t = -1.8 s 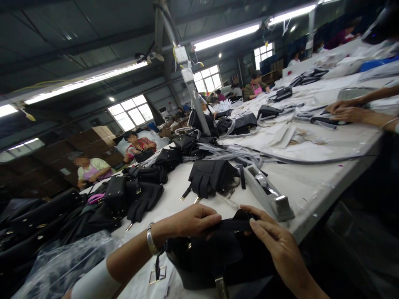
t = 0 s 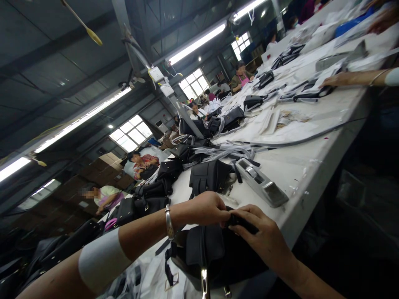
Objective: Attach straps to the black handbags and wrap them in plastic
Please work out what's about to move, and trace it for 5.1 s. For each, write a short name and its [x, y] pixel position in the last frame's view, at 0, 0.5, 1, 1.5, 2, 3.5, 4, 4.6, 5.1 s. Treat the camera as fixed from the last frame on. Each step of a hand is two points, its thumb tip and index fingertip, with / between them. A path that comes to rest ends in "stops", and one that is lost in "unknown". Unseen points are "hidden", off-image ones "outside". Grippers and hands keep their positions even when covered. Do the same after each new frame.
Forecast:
black handbag with gold clasp: [218, 253] [217, 255] [217, 262] [222, 262] [226, 266] [227, 270] [221, 269] [218, 272] [219, 274]
long black shoulder strap: [242, 222] [242, 225] [238, 228] [239, 225] [233, 226] [259, 237] [237, 233] [232, 236] [231, 238]
left hand: [231, 216]/[223, 229] [230, 221]/[221, 230] [228, 225]/[223, 233] [231, 232]/[230, 215] [233, 241]/[231, 231] [233, 241]/[231, 228] [232, 238]/[224, 222] [231, 242]/[223, 235] [228, 244]/[224, 235]
right hand: [234, 223]/[230, 213] [233, 227]/[230, 219] [229, 228]/[227, 221] [234, 229]/[230, 222] [234, 230]/[234, 231] [285, 237]/[286, 239] [239, 236]/[241, 236] [233, 238]/[239, 241] [235, 241]/[238, 243]

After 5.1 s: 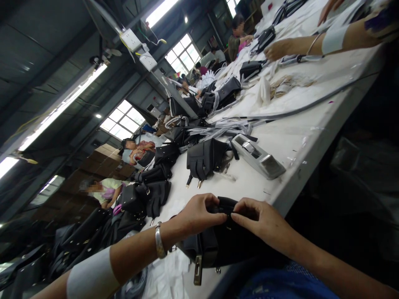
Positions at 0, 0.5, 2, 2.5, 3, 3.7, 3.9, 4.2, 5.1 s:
black handbag with gold clasp: [219, 241] [220, 246] [211, 224] stops
long black shoulder strap: [228, 213] [228, 216] [160, 200] [115, 195] [79, 195] hidden hidden hidden [139, 229]
clear plastic strap sleeve: hidden hidden [151, 208] [102, 225] [116, 288] stops
left hand: [225, 219]/[222, 211] [228, 220]/[221, 213] [112, 187]/[114, 180] [54, 182]/[54, 175] [21, 193]/[30, 175] [167, 259]/[168, 243] [156, 258]/[158, 248] [138, 262]/[142, 252] [125, 247]/[130, 233]
right hand: [232, 215]/[235, 216] [230, 218]/[236, 220] [146, 197]/[152, 196] [98, 212]/[130, 200] [100, 173]/[125, 168] unknown

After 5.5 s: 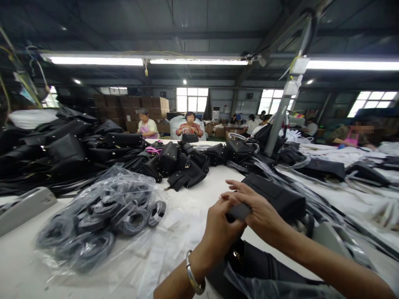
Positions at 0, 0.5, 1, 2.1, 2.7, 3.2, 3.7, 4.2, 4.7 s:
long black shoulder strap: [240, 213] [289, 202] [277, 208] [288, 205] [282, 205] [287, 218] [266, 224] [252, 221] [237, 215]
left hand: [246, 214]/[247, 207] [258, 227]/[253, 219] [254, 226]/[251, 217] [251, 218]/[253, 210] [248, 220]/[244, 216] [249, 231]/[244, 216] [252, 236]/[244, 219] [233, 222]/[231, 216] [184, 225]/[184, 225]
right hand: [231, 200]/[222, 196] [292, 176]/[277, 179] [265, 207]/[256, 208] [265, 208]/[258, 206] [301, 186]/[296, 184] [318, 182]/[318, 200] [263, 214]/[281, 230] [246, 227]/[240, 219] [252, 215]/[248, 208]

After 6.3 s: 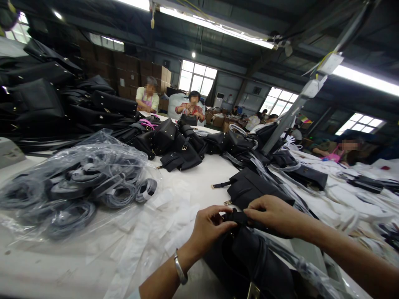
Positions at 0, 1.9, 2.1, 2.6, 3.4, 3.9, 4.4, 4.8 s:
black handbag with gold clasp: [249, 266] [271, 279] [264, 284] [262, 282] [261, 280] [264, 285] [261, 281] [261, 281]
long black shoulder strap: [246, 219] [239, 222] [238, 221] [244, 226] [233, 226] [237, 227] [228, 215] [265, 210]
right hand: [242, 211]/[255, 228] [237, 220]/[244, 231] [240, 216]/[249, 235] [244, 224]/[259, 232] [237, 220]/[239, 224] [240, 231]/[239, 227] [248, 225]/[240, 215] [262, 221]/[254, 189]

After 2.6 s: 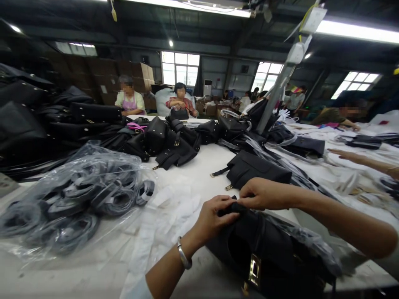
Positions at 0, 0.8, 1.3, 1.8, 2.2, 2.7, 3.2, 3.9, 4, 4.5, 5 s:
black handbag with gold clasp: [262, 253] [262, 252] [264, 255] [261, 252] [261, 252] [272, 262] [272, 246] [262, 250] [263, 253] [276, 264] [286, 261]
long black shoulder strap: [240, 206] [230, 208] [234, 209] [224, 199] [255, 187] [301, 174] [302, 177] [306, 181] [310, 184] [318, 185] [329, 184]
clear plastic strap sleeve: [305, 238] [305, 238] [305, 238] [305, 238] [305, 238] [298, 181] [281, 173] [284, 172] [285, 174] [285, 174] [290, 175]
left hand: [239, 216]/[242, 204] [238, 214]/[233, 203] [231, 211]/[226, 204] [175, 205]/[173, 202] [243, 197]/[243, 198] [269, 207]/[257, 195] [280, 210]/[270, 188] [296, 220]/[289, 202] [297, 223]/[291, 205] [324, 190]/[311, 204] [351, 179]/[337, 191]
right hand: [239, 204]/[255, 209] [233, 202]/[236, 206] [238, 212]/[236, 208] [243, 204]/[235, 197] [254, 198]/[242, 169] [300, 167]/[300, 187] [303, 156]/[290, 176] [282, 221]/[267, 201] [282, 220]/[264, 199] [294, 216]/[268, 205] [302, 211]/[276, 208]

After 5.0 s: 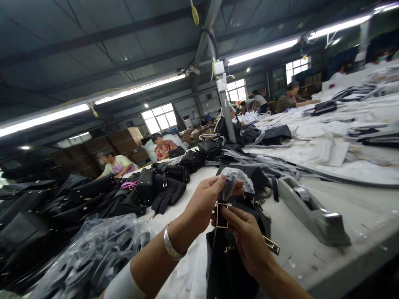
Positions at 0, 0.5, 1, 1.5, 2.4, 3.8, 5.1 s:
black handbag with gold clasp: [236, 253] [238, 248] [238, 250] [240, 250] [241, 247] [238, 254] [252, 268]
long black shoulder strap: [231, 179] [229, 178] [230, 176] [229, 176] [230, 174] [229, 176] [234, 195]
clear plastic strap sleeve: [236, 176] [234, 174] [236, 172] [236, 171] [237, 171] [234, 172] [234, 192]
left hand: [231, 173]/[240, 181] [224, 191]/[232, 195] [219, 205]/[216, 189] [215, 201]/[220, 205] [215, 199]/[222, 199] [214, 213]/[217, 208] [229, 230]/[234, 234]
right hand: [222, 207]/[213, 212] [216, 225]/[208, 218] [219, 223]/[215, 223] [220, 226]/[215, 224] [221, 224]/[216, 226] [222, 224]/[222, 210] [261, 268]/[257, 267]

